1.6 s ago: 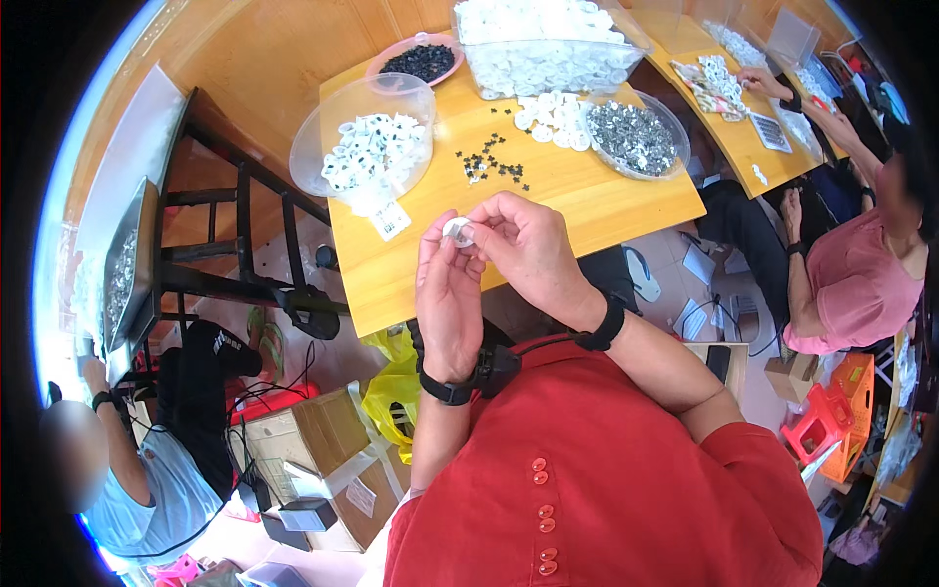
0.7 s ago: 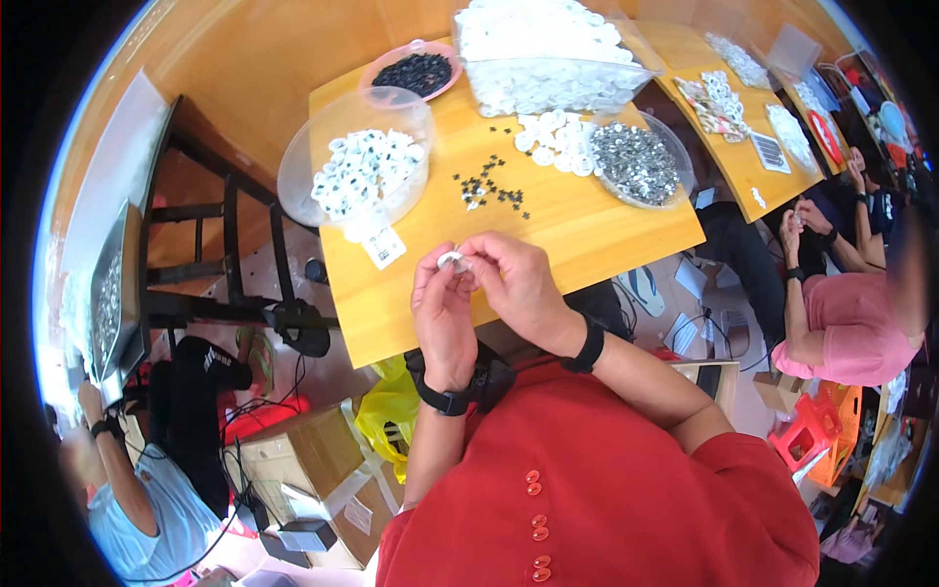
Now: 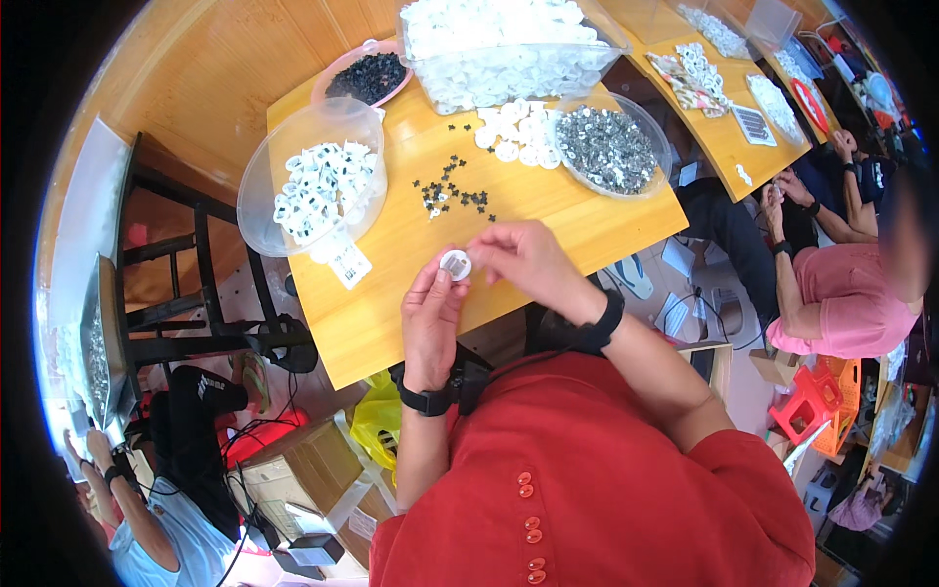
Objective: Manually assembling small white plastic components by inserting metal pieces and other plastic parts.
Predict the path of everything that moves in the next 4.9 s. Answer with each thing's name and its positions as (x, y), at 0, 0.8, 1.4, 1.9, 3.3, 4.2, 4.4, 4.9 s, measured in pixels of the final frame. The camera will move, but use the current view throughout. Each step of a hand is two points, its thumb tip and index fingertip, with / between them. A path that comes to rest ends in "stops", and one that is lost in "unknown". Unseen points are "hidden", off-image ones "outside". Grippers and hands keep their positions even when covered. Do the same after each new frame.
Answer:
white round plastic cap: (455, 264) (479, 270) (473, 275) (470, 279) (450, 300) (455, 263) stops
small black cross-shaped plastic piece: hidden (480, 234) (477, 252) (474, 255) hidden (455, 262) stops
left hand: (444, 271)/(448, 250) (460, 256)/(478, 250) (463, 258)/(474, 253) (458, 263)/(466, 257) (445, 275)/(451, 272) (447, 275)/(447, 248) (449, 278)/(444, 250) (451, 284)/(440, 257)
right hand: (478, 250)/(476, 248) (485, 234)/(483, 231) (494, 250)/(492, 243) (492, 254)/(491, 249) (478, 282)/(469, 269) (468, 265)/(474, 257) (467, 267)/(474, 259) (463, 269)/(467, 270)

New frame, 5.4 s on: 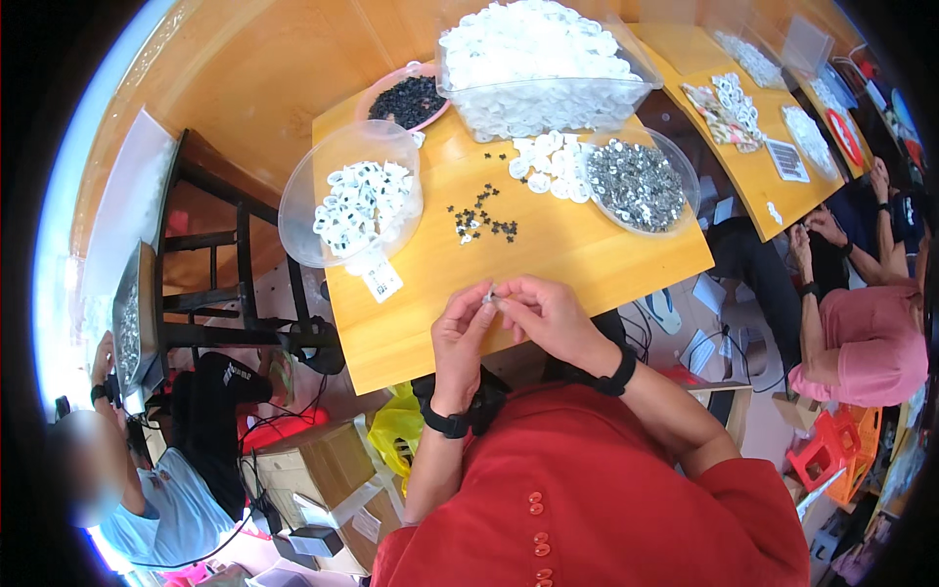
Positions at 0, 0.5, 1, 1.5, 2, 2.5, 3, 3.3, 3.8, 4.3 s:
white round plastic cap: (518, 167) (518, 167) (494, 182) (465, 283) (457, 292) (442, 292) stops
left hand: (493, 307)/(491, 285) (408, 257)/(427, 239) (446, 298)/(453, 283) (457, 295)/(452, 270) (450, 300)/(451, 279) (424, 303)/(436, 277) (422, 303)/(430, 278) stops
right hand: (505, 304)/(501, 298) (540, 196)/(538, 190) (501, 178)/(498, 178) (468, 274)/(461, 270) (469, 285)/(473, 283) (465, 298)/(464, 293) (478, 282)/(480, 276) (496, 242)/(492, 234) (486, 255)/(482, 252) (484, 254)/(484, 249)

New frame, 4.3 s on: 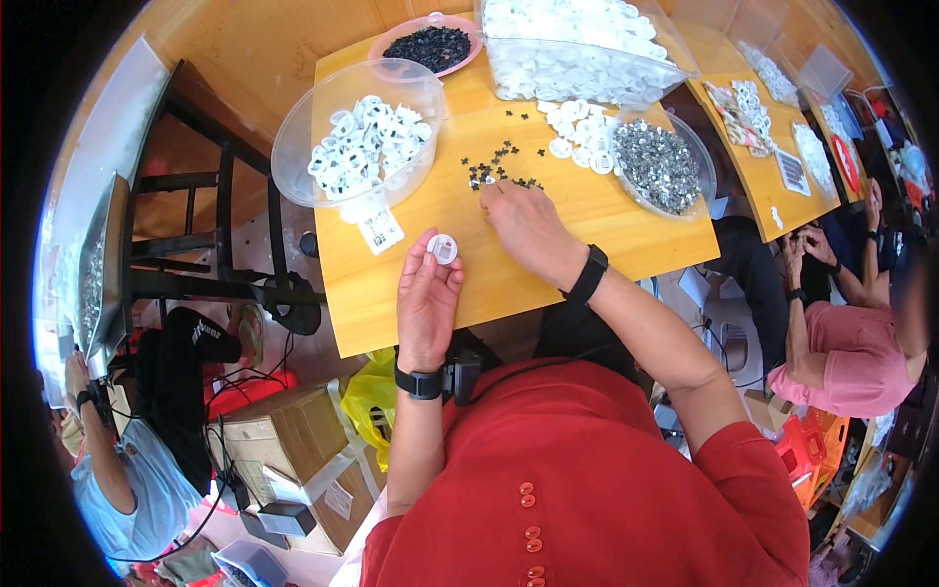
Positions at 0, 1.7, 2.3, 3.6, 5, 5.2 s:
white round plastic cap: (442, 249) hidden (449, 278) (467, 255) (469, 261) (478, 268)
small silver metal clip: hidden (457, 255) (476, 258) (478, 247) (484, 254) (491, 255)
left hand: (427, 256)/(432, 231) (440, 270)/(441, 251) (467, 268)/(470, 262) (445, 254)/(462, 231) (447, 256)/(459, 241) (453, 257)/(468, 248)
right hand: (495, 213)/(495, 208) (469, 251)/(475, 249) (485, 252)/(497, 248) (493, 252)/(497, 249) (504, 266)/(500, 254) (514, 271)/(506, 255)

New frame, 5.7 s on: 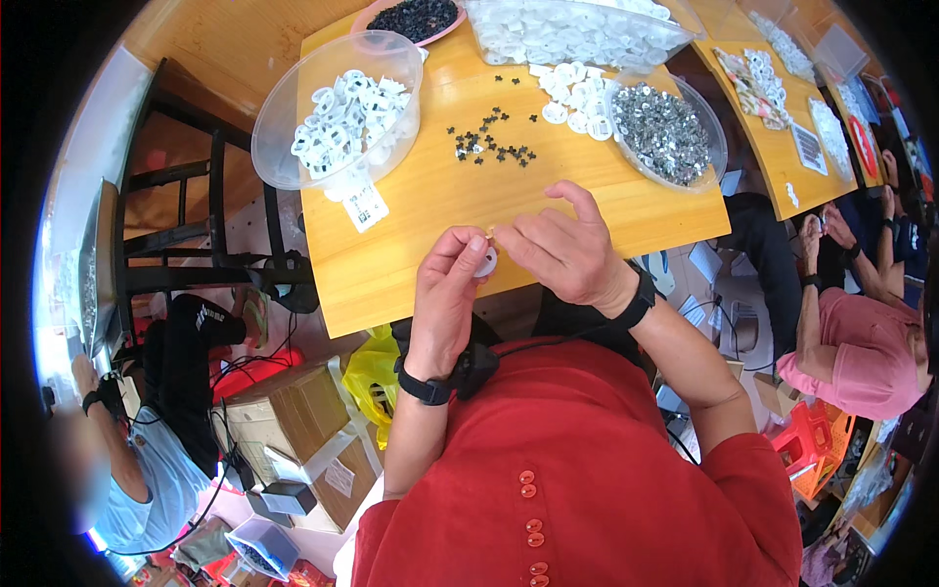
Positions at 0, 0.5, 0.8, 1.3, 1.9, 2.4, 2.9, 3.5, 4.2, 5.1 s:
white round plastic cap: (484, 260) (484, 260) (487, 258) (469, 256) (454, 252) (456, 254) (459, 253) (458, 253) (454, 253) hidden
small silver metal clip: (490, 233) (490, 231) (492, 231) (504, 200) hidden hidden hidden hidden hidden hidden
left hand: (471, 238)/(482, 239) (479, 241)/(487, 243) (483, 239)/(489, 244) (460, 235)/(476, 235) (441, 231)/(466, 228) stops
right hand: (520, 245)/(507, 232) (506, 227)/(500, 235) (503, 230)/(500, 238) (511, 189)/(511, 200) (598, 89)/(596, 90) (574, 91)/(566, 91) (611, 70)/(606, 67) (647, 147)/(643, 110) (652, 136)/(646, 113) (684, 107)/(679, 99)

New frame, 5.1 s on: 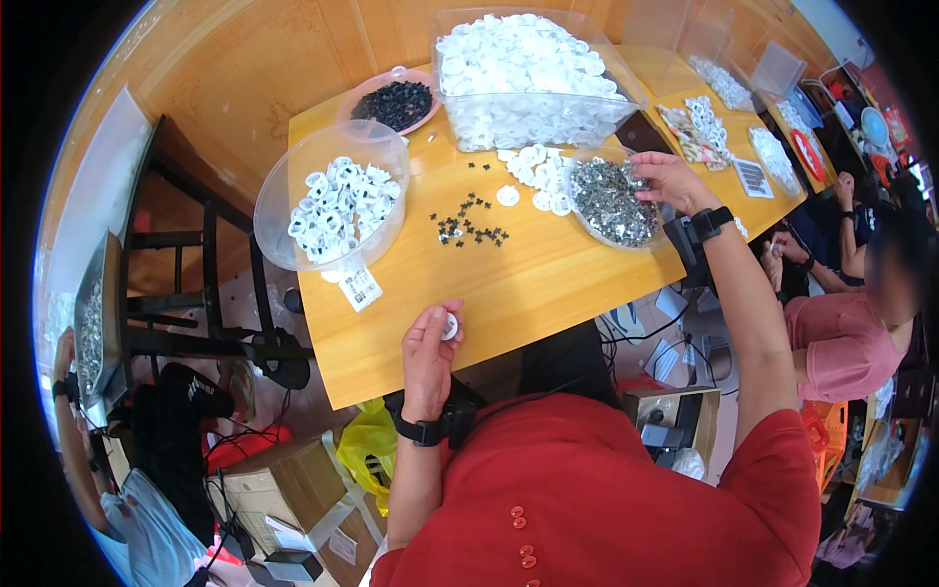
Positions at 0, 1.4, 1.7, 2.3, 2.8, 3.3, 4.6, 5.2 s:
white round plastic cap: hidden (450, 325) (448, 325) (428, 313) (411, 302) (407, 286) (419, 313) (430, 305)
handful of silver metal clips: (634, 173) (430, 247) stops
small silver metal clip: hidden hidden hidden hidden (437, 263) (423, 254) hidden (442, 297)
right hand: (633, 171)/(628, 163) (470, 232)/(465, 231) (456, 245)/(454, 237) (439, 246)/(441, 244) (446, 255)/(447, 253) (441, 258)/(444, 254) (457, 297)/(452, 291) (453, 301)/(456, 295)

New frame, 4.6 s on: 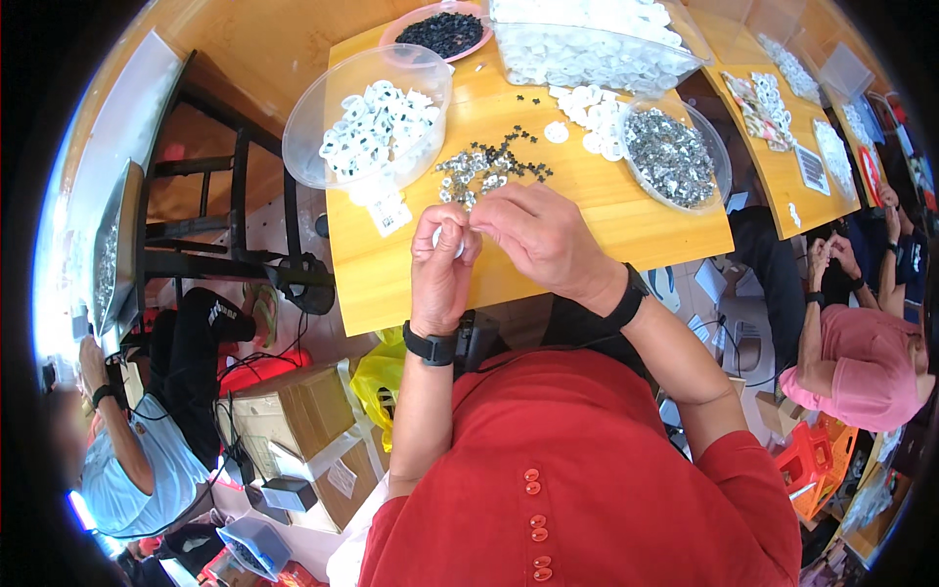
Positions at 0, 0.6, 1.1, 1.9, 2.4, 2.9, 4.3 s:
white round plastic cap: (448, 241) (461, 235) (471, 232) (468, 229) (468, 227) (467, 231) (462, 249)
small silver metal clip: hidden (474, 227) (476, 230) (470, 230) (473, 229) (472, 234) (462, 250)
left hand: (447, 222)/(457, 223) (441, 223)/(458, 211) (453, 227)/(472, 197) (441, 227)/(459, 208) (459, 228)/(464, 206) (458, 233)/(464, 211) (444, 252)/(462, 220)
right hand: (490, 227)/(485, 220) (486, 233)/(490, 227) (489, 234)/(493, 232) (491, 224)/(490, 213) (484, 225)/(483, 221) (483, 230)/(488, 229) (483, 253)/(486, 246)

